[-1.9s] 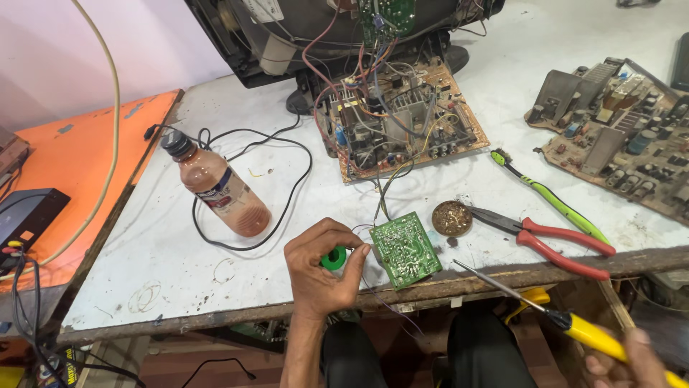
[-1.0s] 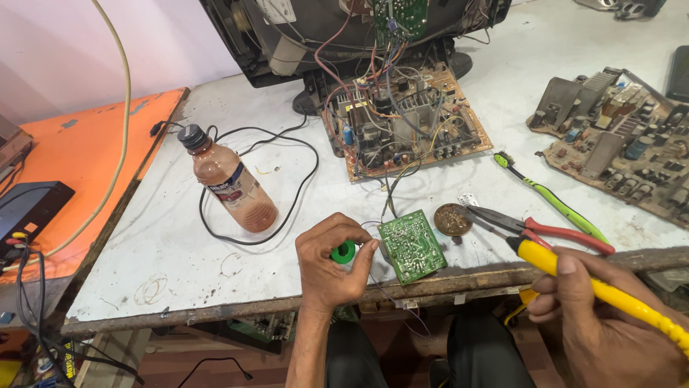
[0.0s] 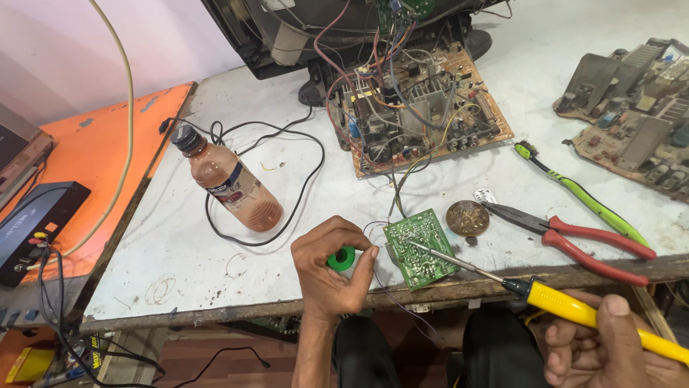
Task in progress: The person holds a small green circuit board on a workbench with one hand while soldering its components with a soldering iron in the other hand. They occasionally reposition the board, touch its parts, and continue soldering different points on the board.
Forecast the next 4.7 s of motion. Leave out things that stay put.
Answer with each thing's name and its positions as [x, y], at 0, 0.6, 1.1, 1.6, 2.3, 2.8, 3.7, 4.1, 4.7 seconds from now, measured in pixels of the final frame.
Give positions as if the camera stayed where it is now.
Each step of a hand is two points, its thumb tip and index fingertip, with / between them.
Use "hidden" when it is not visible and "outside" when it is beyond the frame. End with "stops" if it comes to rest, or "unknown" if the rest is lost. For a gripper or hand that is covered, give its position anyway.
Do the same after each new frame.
yellow soldering iron: [546, 297] [553, 296] [557, 297] [550, 300] [545, 298] [543, 298] [538, 308] [537, 324] [536, 342]
green solder wire spool: [341, 258] [343, 260] [345, 262] [350, 261] [354, 260] [353, 263] [358, 265] [352, 266] [356, 253]
left hand: [371, 248]/[368, 250] [370, 251]/[367, 253] [375, 252]/[370, 251] [378, 250]/[374, 249] [383, 250]/[378, 250] [383, 253]/[377, 253] [386, 253]/[382, 253] [383, 253]/[376, 257] [388, 243]/[388, 228]
right hand: [615, 301]/[578, 300] [625, 303]/[583, 299] [626, 303]/[587, 301] [621, 303]/[584, 305] [611, 304]/[577, 301] [609, 302]/[574, 302] [600, 313]/[571, 311] [598, 337]/[580, 330] [569, 372]/[560, 341]

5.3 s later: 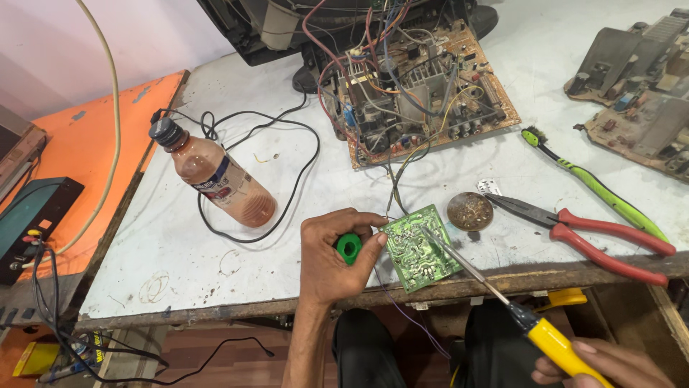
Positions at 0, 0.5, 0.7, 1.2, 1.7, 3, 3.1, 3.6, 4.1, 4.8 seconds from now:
yellow soldering iron: [545, 337] [544, 349] [538, 352] [535, 350] [530, 349] [530, 349] [530, 349] [523, 351] [525, 351] [533, 352]
right hand: [575, 345]/[557, 333] [573, 347]/[557, 354] [563, 351]/[546, 353] [560, 352]/[546, 357] [559, 351]/[544, 358] [563, 352]/[548, 359] [560, 355]/[547, 358] [555, 372]/[550, 358] [556, 368]/[551, 356] [564, 366]/[553, 358]

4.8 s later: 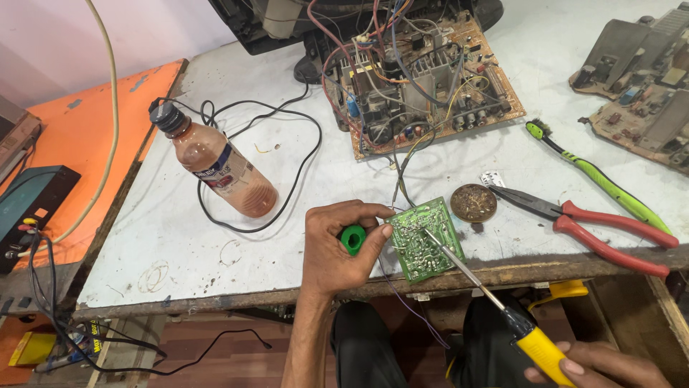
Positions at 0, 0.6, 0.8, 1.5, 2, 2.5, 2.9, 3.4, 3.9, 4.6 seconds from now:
yellow soldering iron: [533, 344] [559, 333] [553, 331] [568, 297] [576, 281] [571, 291] [567, 290] [563, 286] [663, 301] outside
small green circuit board: [424, 239] [423, 240] [424, 241] [424, 239] [422, 237] [426, 238] [427, 237] [423, 238] [435, 257] [435, 257]
green solder wire spool: [353, 238] [351, 239] [352, 240] [352, 240] [349, 237] [357, 223] [362, 217] [367, 211] hidden hidden
left hand: [387, 229]/[391, 215] [386, 230]/[390, 216] [386, 230]/[390, 216] [387, 230]/[391, 216] [386, 227]/[387, 209] [388, 215]/[401, 205] [386, 215]/[402, 204] [380, 221]/[397, 205] [429, 202]/[461, 183] [508, 196]/[529, 173]
right hand: [564, 358]/[553, 349] [590, 342]/[563, 336] [610, 358]/[589, 331] [636, 308]/[607, 300] [640, 291]/[606, 285] [639, 301]/[600, 291] [635, 297]/[599, 290] [631, 295]/[597, 288] outside outside

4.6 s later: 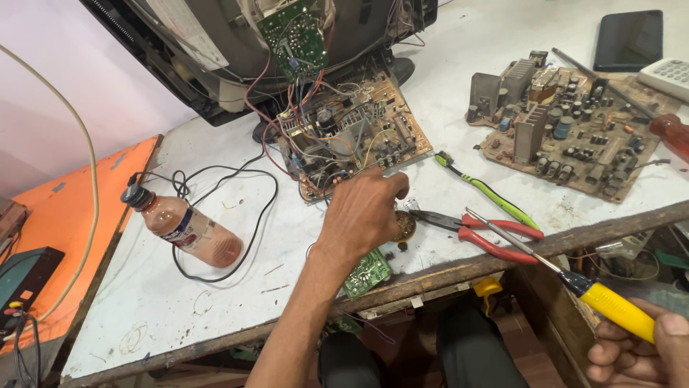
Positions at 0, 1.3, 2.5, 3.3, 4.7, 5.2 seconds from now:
yellow soldering iron: [600, 299] [596, 299] [459, 287] [452, 284] [461, 283] [472, 298]
small green circuit board: [367, 273] [367, 273] [367, 273] [367, 273] [351, 262] [355, 263]
green solder wire spool: hidden hidden [298, 252] [295, 254] [282, 285] [294, 282]
left hand: [385, 214]/[394, 196] [385, 208]/[396, 200] [316, 247]/[317, 229] [311, 250]/[313, 232] [306, 257]/[304, 252] [320, 261]/[317, 244]
right hand: [675, 322]/[630, 312] [668, 320]/[631, 312] [500, 286]/[482, 285] [489, 279]/[472, 282] [499, 283]/[482, 282] [512, 295]/[504, 293]

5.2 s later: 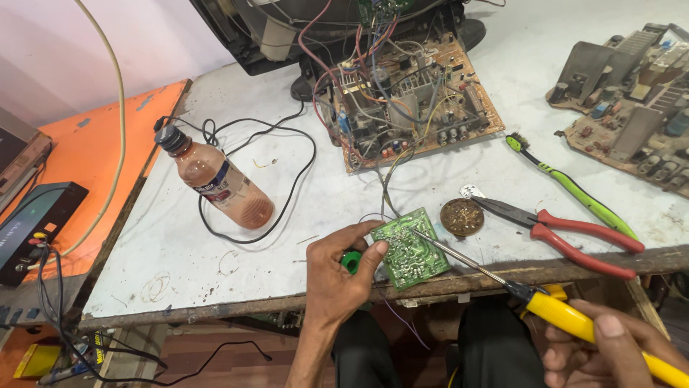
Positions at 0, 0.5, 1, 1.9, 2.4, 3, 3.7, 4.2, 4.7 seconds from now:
yellow soldering iron: [544, 306] [535, 318] [533, 319] [527, 319] [525, 320] [514, 327] [510, 324] [510, 325] [523, 328]
right hand: [603, 313]/[584, 307] [593, 328]/[577, 319] [590, 330]/[576, 320] [579, 337]/[568, 324] [575, 340]/[565, 328] [552, 355]/[545, 342] [552, 354]/[543, 341] [552, 356]/[546, 344] [559, 355]/[550, 339]

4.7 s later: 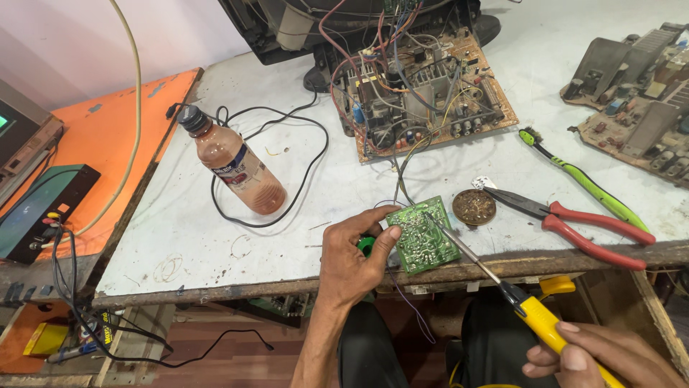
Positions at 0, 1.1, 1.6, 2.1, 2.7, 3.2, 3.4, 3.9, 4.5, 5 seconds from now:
yellow soldering iron: [533, 313] [522, 316] [521, 316] [523, 315] [525, 317] [506, 326] [506, 325] [501, 322] [499, 326] [496, 329]
right hand: [569, 338]/[559, 323] [564, 341]/[553, 329] [563, 340]/[553, 328] [569, 340]/[558, 327] [568, 343]/[558, 330] [533, 360]/[530, 338] [533, 358]/[529, 335] [523, 355]/[523, 332] [522, 355]/[520, 341] [517, 359]/[517, 343]

